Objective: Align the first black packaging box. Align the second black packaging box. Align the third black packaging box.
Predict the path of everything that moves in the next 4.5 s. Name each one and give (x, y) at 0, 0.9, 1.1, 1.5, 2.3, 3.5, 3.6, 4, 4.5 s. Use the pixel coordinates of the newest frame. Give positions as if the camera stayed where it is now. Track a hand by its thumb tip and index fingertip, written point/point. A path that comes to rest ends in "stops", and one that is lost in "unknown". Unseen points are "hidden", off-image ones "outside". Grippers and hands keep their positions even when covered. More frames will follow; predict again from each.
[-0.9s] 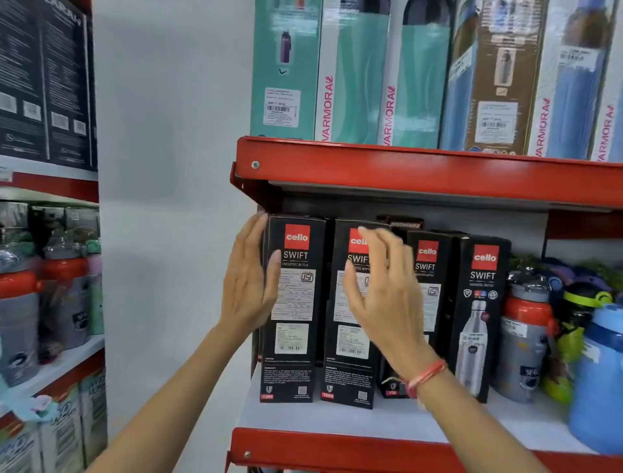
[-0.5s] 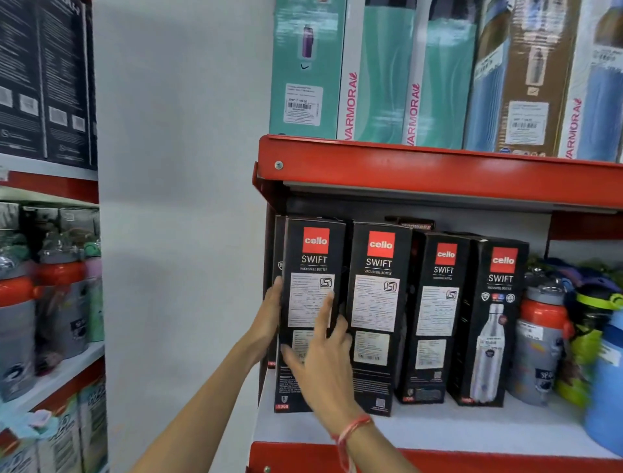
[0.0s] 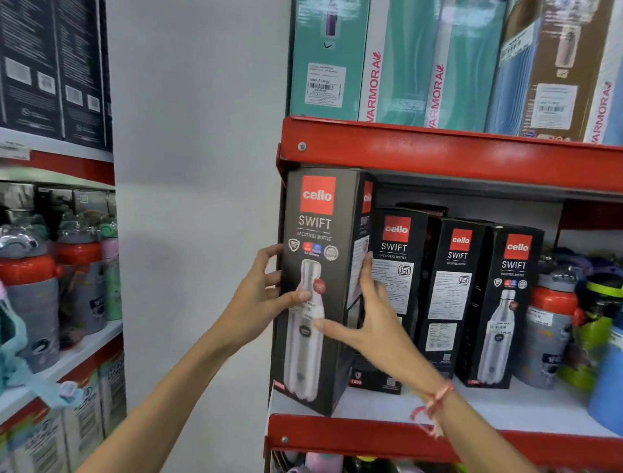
black Cello Swift bottle box: (319, 291) (323, 308) (316, 318) (334, 310) stops
black Cello Swift bottle box: (389, 298) (389, 298) (385, 307) (414, 307) (414, 302) (395, 308) stops
black Cello Swift bottle box: (448, 298) (448, 298) (448, 298) (448, 298) (448, 298) (459, 309) (474, 308) (471, 312) (463, 318)
left hand: (307, 292)/(290, 251) (315, 321)/(294, 281) (307, 327)/(285, 287) (379, 313)/(370, 282) (415, 323)/(376, 268) (440, 318)/(429, 288) (453, 317)/(431, 283) (492, 345)/(442, 281) (469, 344)/(449, 282)
right hand: (314, 322)/(374, 247) (361, 299)/(364, 273) (352, 297)/(412, 276) (379, 307)/(450, 264) (424, 318)/(426, 251) (446, 310)/(506, 260) (480, 310)/(519, 250) (501, 323)/(502, 249) (499, 299)/(490, 267)

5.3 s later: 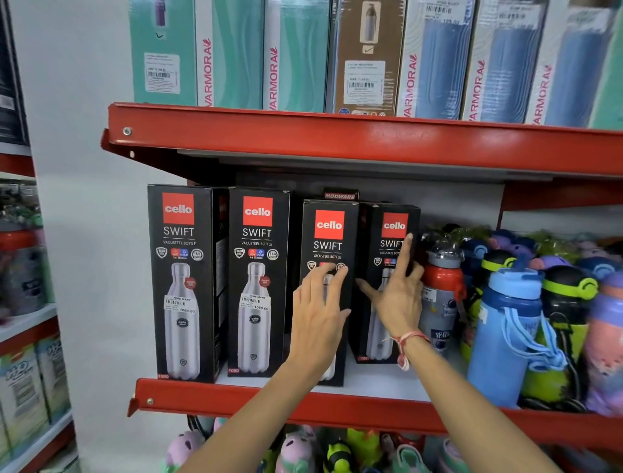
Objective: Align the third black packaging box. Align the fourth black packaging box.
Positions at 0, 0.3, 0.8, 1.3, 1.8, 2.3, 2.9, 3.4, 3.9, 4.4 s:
left hand: (345, 318)/(342, 274) (317, 311)/(310, 281) (145, 327)/(143, 300) (126, 338)/(140, 305) (229, 339)/(226, 312) (188, 347)/(202, 375) (298, 357)/(288, 327) (270, 352)/(286, 341) (322, 354)/(329, 341) (374, 319)/(362, 319)
right hand: (359, 281)/(410, 237) (370, 267)/(404, 242) (184, 340)/(210, 303) (172, 346)/(203, 308) (251, 337)/(287, 311) (238, 362)/(272, 328) (326, 335)/(361, 315) (323, 357)/(345, 324) (374, 347)/(374, 327) (396, 320)/(404, 311)

